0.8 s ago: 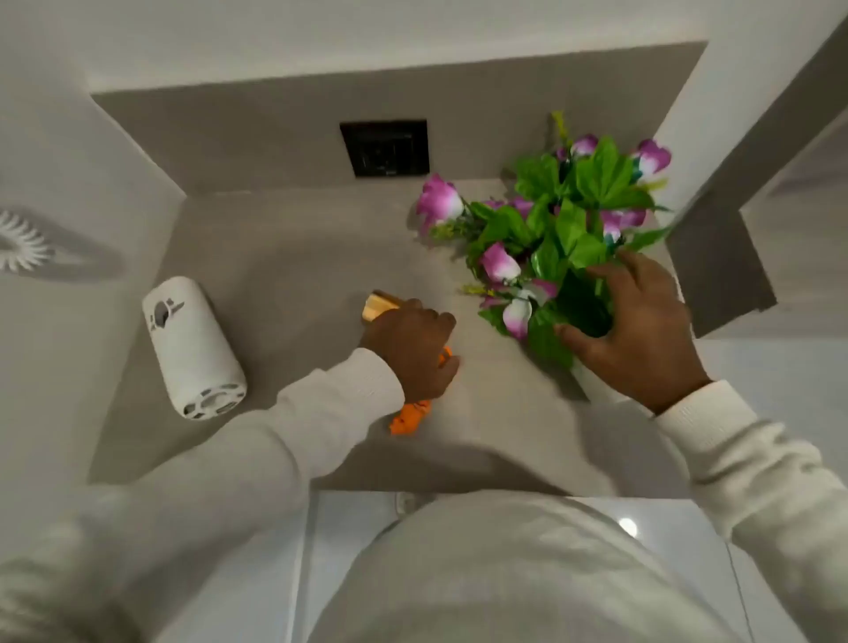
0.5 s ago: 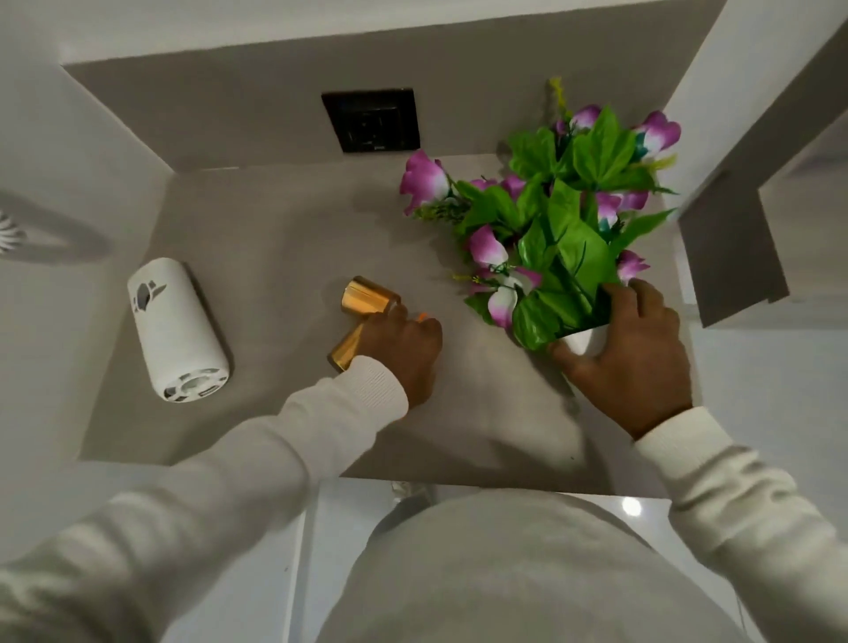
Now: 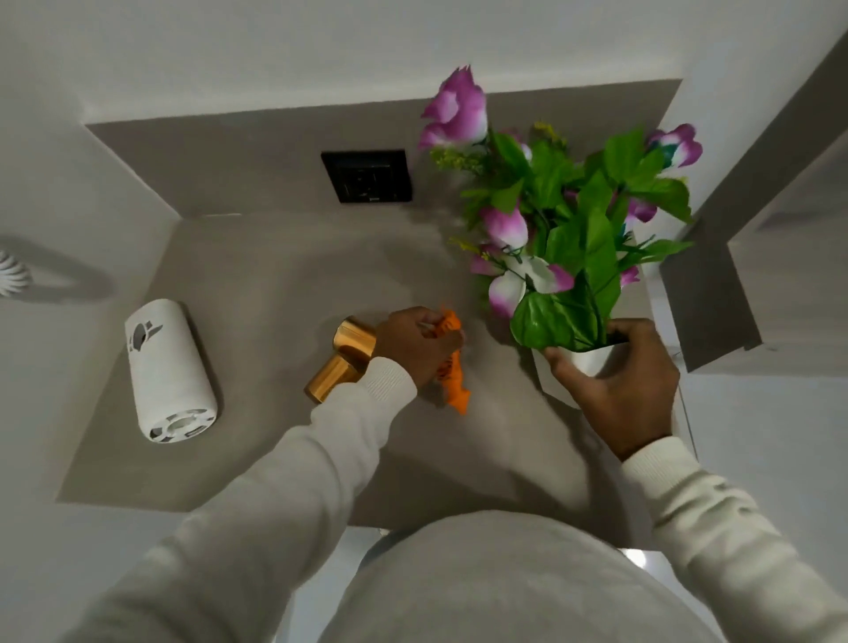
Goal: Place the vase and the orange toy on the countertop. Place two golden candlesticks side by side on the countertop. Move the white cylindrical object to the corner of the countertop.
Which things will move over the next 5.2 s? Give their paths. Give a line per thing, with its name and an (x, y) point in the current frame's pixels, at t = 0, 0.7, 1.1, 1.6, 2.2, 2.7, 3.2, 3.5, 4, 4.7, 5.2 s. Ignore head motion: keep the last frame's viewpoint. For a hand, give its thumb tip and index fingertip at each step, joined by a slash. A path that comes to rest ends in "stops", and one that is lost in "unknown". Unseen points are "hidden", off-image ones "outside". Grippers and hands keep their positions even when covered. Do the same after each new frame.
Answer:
white vase with purple flowers: (570, 259) (583, 298) (610, 224) (641, 137) (617, 157) stops
orange toy tiger: (452, 361) (453, 358) (479, 294) (504, 233) stops
golden candle holder: (355, 338) (355, 338) (355, 338) (355, 338) (355, 338) (357, 324) (387, 332) (387, 304) (405, 215) stops
golden candle holder: (331, 379) (331, 379) (331, 379) (331, 379) (358, 414) (326, 385) (301, 355) (316, 306) (334, 216) stops
white cylindrical air freshener: (170, 371) (170, 371) (170, 371) (170, 371) (170, 371) (170, 371) (170, 371) (170, 371) (170, 371) (190, 375) (148, 317)
left hand: (465, 333)/(452, 327) (460, 367)/(442, 362) (487, 298)/(471, 295) (515, 234)/(497, 231) (393, 387)/(361, 381) (349, 409)/(337, 375) (331, 378)/(312, 342) (341, 326)/(325, 297) (355, 230)/(335, 211) (184, 341)/(142, 310) (161, 302)/(109, 301)
right hand: (548, 353)/(601, 332) (531, 383)/(607, 365) (536, 306)/(599, 284) (571, 224)/(631, 204) (410, 339)/(423, 310) (344, 351)/(360, 333) (362, 356)/(403, 319) (371, 325)/(396, 296) (389, 234)/(417, 215) (266, 376)/(289, 334) (243, 370)/(264, 318)

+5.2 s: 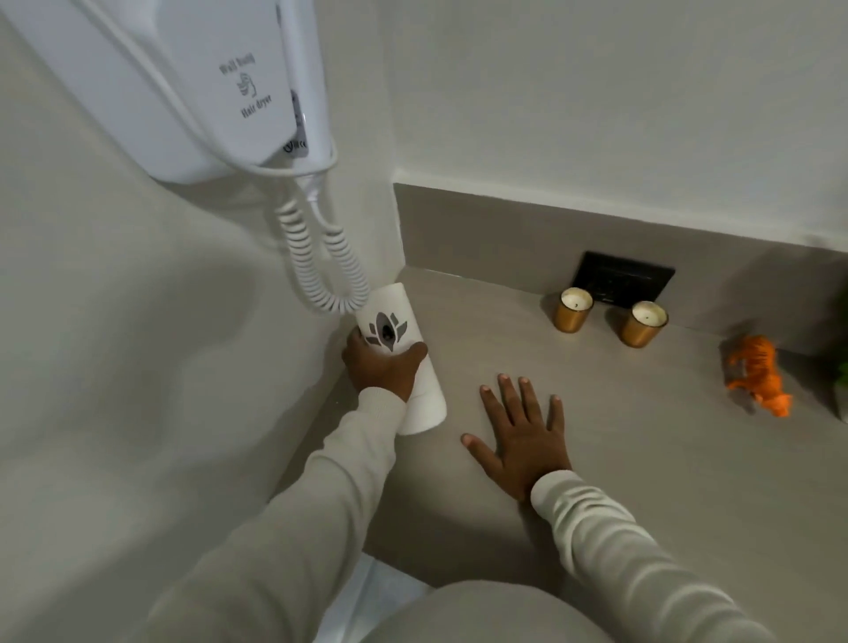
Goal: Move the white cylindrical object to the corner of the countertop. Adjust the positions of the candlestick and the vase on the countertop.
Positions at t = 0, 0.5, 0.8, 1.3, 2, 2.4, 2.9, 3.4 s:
golden candle holder: (643, 323) (643, 323) (643, 323) (643, 323) (643, 323) (654, 306) (772, 304) (772, 304)
golden candle holder: (572, 309) (572, 309) (572, 309) (572, 309) (572, 309) (584, 292) (674, 290) (674, 290)
white cylindrical air freshener: (401, 355) (410, 328) (410, 324) (412, 244) (422, 235) stops
left hand: (425, 347)/(371, 331) (450, 349)/(387, 319) (439, 367)/(393, 347) (440, 282)/(400, 280) (501, 336)/(490, 318) (585, 325)/(565, 309) (617, 358)/(598, 332) (751, 432)/(713, 367)
right hand: (469, 433)/(487, 384) (468, 431)/(487, 384) (465, 419)/(484, 374) (458, 378)/(475, 335) (527, 370)/(554, 347) (623, 341)/(659, 332) (687, 386)/(727, 370) (743, 460)/(803, 451)

